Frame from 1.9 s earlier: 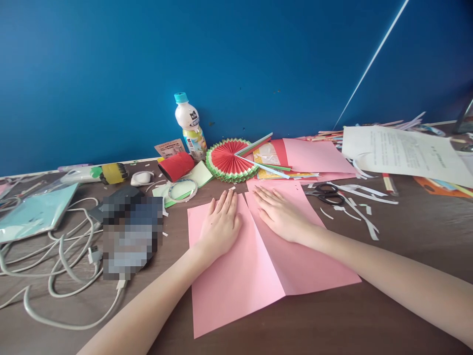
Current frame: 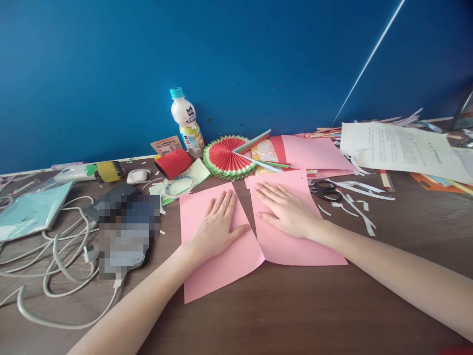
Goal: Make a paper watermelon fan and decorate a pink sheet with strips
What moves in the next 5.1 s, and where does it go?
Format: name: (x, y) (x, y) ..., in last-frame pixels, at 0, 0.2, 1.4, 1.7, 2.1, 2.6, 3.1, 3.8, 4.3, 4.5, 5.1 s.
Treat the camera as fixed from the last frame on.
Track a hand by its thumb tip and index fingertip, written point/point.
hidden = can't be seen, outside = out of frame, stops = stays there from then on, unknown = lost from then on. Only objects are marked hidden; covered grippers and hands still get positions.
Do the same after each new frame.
pink paper half-sheet: (217, 244) (211, 234) (212, 229) (216, 233) (222, 244) (220, 244) (227, 250) (242, 260) (243, 240) (249, 232) (252, 234)
pink paper half-sheet: (292, 219) (294, 222) (297, 218) (295, 215) (296, 214) (335, 172) (337, 178) stops
left hand: (247, 225)/(236, 195) (242, 217)/(237, 197) (247, 228)/(242, 199) (253, 236)/(246, 204) (261, 246)/(252, 209) (261, 248)/(251, 211) (270, 258)/(258, 216) (288, 285)/(278, 231) (285, 267)/(278, 225) (275, 254)/(274, 223) (274, 254)/(275, 223)
right hand: (258, 214)/(253, 191) (258, 215)/(250, 196) (262, 241)/(250, 215) (260, 232)/(257, 221) (261, 220)/(265, 222) (331, 136)/(322, 134) (262, 188)/(254, 190) (257, 201)/(248, 195) (264, 192)/(252, 187) (268, 185)/(259, 181) (265, 187)/(257, 192)

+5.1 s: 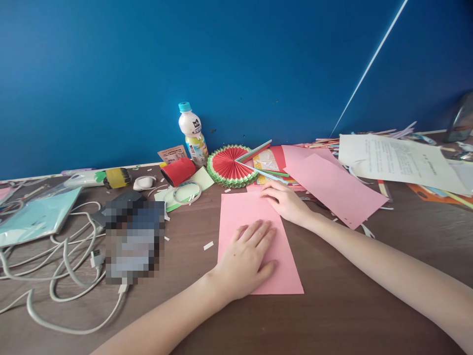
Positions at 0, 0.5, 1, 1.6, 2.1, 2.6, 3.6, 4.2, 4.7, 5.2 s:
pale green paper: (194, 184) (194, 184) (194, 184) (194, 184) (174, 193) (184, 185) (226, 138) (230, 161) (222, 173) (223, 172)
bright green paper: (173, 207) (173, 207) (173, 207) (173, 207) hidden hidden (219, 107) (257, 153) (261, 154) (260, 157)
left hand: (276, 261)/(277, 230) (214, 185)/(205, 181) (206, 177)/(204, 180) (209, 183)/(206, 179) (202, 179)/(204, 177) (199, 172)/(202, 168) (190, 125)/(186, 130) (199, 154)/(203, 156) (202, 165)/(196, 159) (207, 167)/(207, 159)
right hand: (267, 195)/(259, 200) (264, 194)/(257, 200) (266, 195)/(258, 199) (266, 196)/(258, 201) (265, 196)/(259, 201) (266, 195)/(259, 200) (274, 177)/(267, 179) (278, 171)/(279, 179) (286, 162)/(287, 156) (300, 199)/(289, 198)

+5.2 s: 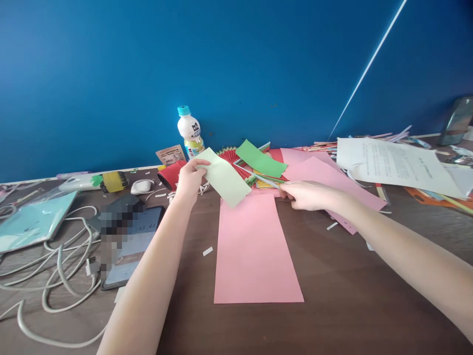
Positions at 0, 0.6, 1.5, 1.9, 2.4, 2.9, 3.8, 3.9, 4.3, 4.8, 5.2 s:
pale green paper: (223, 177) (228, 178) (239, 194) (258, 200) (236, 169) (248, 178) (203, 159) stops
black-handled scissors: hidden (304, 175) (231, 160) (244, 159) (251, 166) (267, 159) (255, 182) stops
left hand: (206, 171)/(206, 163) (214, 170)/(221, 164) (232, 162)/(234, 173) (242, 162)/(247, 174) (230, 163)/(234, 163) (221, 154)/(226, 150) (202, 161)/(200, 150) (203, 162)/(202, 152) stops
right hand: (300, 203)/(289, 202) (299, 151)/(295, 151) (246, 168)/(245, 163) (247, 175)/(246, 161) (242, 188)/(250, 170) (254, 178)/(254, 165) (249, 199)/(253, 195) stops

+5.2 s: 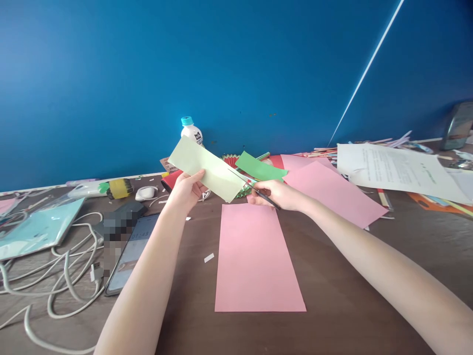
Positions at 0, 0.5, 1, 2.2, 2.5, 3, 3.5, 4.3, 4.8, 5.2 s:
pale green paper: (207, 169) (207, 170) (209, 171) (217, 173) (219, 173) (219, 174) (219, 175) (219, 175) (220, 175) (223, 178)
left hand: (204, 170)/(205, 161) (205, 171)/(207, 164) (209, 174)/(208, 163) (218, 177)/(218, 169) (220, 177)/(220, 168) (220, 177)/(220, 168) (219, 177)/(219, 171) (219, 176)/(219, 171) (220, 177)/(221, 171) (224, 179)/(226, 173)

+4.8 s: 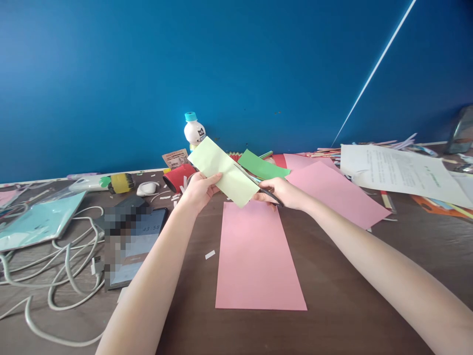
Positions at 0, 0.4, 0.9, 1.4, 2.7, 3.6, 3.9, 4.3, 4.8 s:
pale green paper: (223, 172) (226, 175) (230, 177) (230, 178) (231, 180) (238, 183) stops
left hand: (223, 173)/(224, 168) (227, 176)/(229, 170) (231, 178)/(233, 172) (231, 178)/(233, 172) (227, 175)/(230, 170) (237, 180)/(242, 175) (237, 180)/(241, 175) (231, 174)/(238, 174) (235, 177)/(240, 175)

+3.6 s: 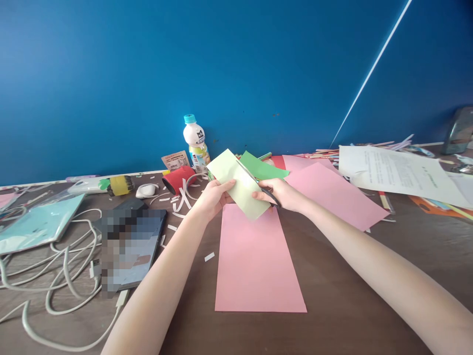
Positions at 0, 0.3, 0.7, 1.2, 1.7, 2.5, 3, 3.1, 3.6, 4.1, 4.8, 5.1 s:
pale green paper: (238, 184) (239, 184) (239, 184) (240, 186) (243, 187) (244, 189) (243, 193) (244, 193) (248, 195) (248, 196) (249, 201) (251, 201)

